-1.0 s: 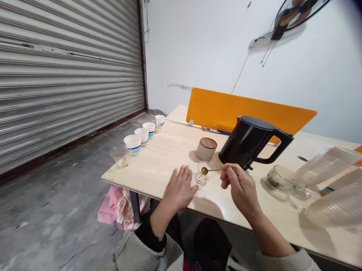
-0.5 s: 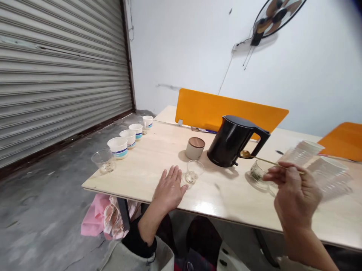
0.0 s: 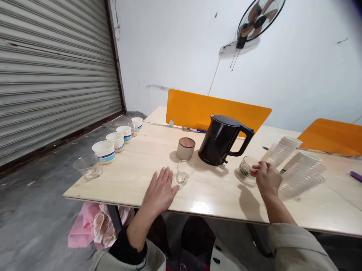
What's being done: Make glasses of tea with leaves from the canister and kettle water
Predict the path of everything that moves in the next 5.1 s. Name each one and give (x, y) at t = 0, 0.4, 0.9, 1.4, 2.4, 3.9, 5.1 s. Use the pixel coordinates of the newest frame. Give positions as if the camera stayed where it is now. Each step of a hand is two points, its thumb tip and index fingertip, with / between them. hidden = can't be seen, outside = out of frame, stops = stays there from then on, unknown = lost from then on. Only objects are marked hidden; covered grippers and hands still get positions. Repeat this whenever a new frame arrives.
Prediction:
right hand: (263, 161)/(258, 163) (248, 176)/(256, 169) (189, 187)/(195, 173) stops

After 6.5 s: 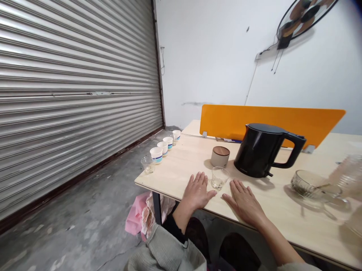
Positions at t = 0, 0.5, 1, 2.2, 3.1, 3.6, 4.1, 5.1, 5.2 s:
clear plastic cup with tea: (219, 178) (219, 178) (219, 178) (191, 143) (183, 138) stops

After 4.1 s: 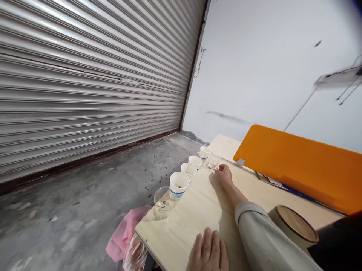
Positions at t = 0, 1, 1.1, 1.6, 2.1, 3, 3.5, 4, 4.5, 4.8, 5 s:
left hand: (215, 251)/(223, 241) outside/(224, 242) outside/(224, 241) (216, 261)/(224, 243) outside/(225, 244) outside/(217, 249) outside/(224, 261) outside/(218, 267) outside/(211, 265) outside/(212, 264) outside/(215, 257)
right hand: (215, 169)/(217, 165) (223, 175)/(217, 168) (221, 175)/(215, 169) (213, 171)/(210, 171) (211, 186)/(207, 188) unknown

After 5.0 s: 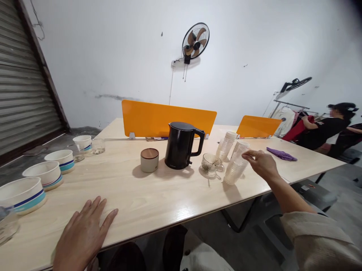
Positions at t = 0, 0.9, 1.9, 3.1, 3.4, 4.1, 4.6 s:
clear plastic cup: (240, 156) (138, 184) stops
left hand: (108, 217)/(111, 205) (113, 207)/(106, 197) (112, 210)/(104, 200) (112, 210)/(105, 200) (112, 210)/(104, 199) (114, 208)/(106, 198) (114, 206)/(107, 196)
right hand: (244, 155)/(243, 155) (147, 184)/(146, 190) (222, 181)/(220, 177) (218, 179)/(218, 182) (220, 183)/(220, 184) (165, 164)/(166, 167) (148, 171)/(145, 167)

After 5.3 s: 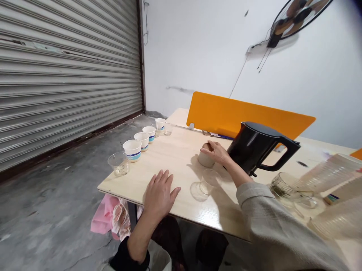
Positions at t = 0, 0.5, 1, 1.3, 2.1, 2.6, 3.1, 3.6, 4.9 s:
gold spoon: (298, 195) (298, 195) (298, 195) (298, 195) (298, 195) (298, 195) (298, 195) (300, 196) (232, 211)
beige ceramic tea canister: (206, 157) (220, 149) (240, 210) (226, 206) (210, 202) (212, 200) (210, 201) (208, 201) (211, 201)
round wooden lid: (209, 148) (228, 140) (253, 198) (235, 194) (216, 192) (236, 179) (244, 200) stops
left hand: (177, 187)/(173, 176) (177, 187)/(173, 176) (191, 201)/(186, 181) (202, 202)/(201, 187) (222, 222)/(208, 181) (220, 217)/(205, 184) (218, 216)/(203, 184) (215, 214)/(200, 184) (220, 217)/(203, 184)
right hand: (201, 148)/(207, 141) (219, 140)/(225, 133) (243, 199)/(243, 181) (226, 197)/(228, 180) (210, 194)/(215, 176) (233, 178)/(227, 169) (244, 200)/(248, 189) (305, 188)/(297, 188) (246, 214)/(234, 211)

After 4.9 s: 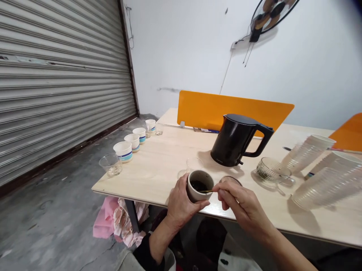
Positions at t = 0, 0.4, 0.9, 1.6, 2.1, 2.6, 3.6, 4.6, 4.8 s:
gold spoon: (212, 191) (216, 181) (221, 174) (210, 158) (296, 170) (276, 175) stops
round wooden lid: (230, 182) (230, 182) (230, 182) (230, 182) (230, 182) (230, 182) (201, 184) (205, 184) (205, 184)
left hand: (207, 201)/(191, 174) (207, 201)/(191, 173) (207, 201)/(191, 173) (207, 202)/(190, 173) (204, 199)/(189, 174) (204, 199)/(190, 174) (208, 204)/(192, 175) (209, 208)/(193, 176) (210, 208)/(192, 176)
right hand: (222, 192)/(213, 191) (240, 176)/(232, 177) (245, 171)/(239, 171) (222, 159)/(217, 158) (319, 180)/(312, 176) (284, 179)/(297, 175) (196, 192)/(193, 167) (221, 170)/(219, 168) (210, 158)/(207, 162)

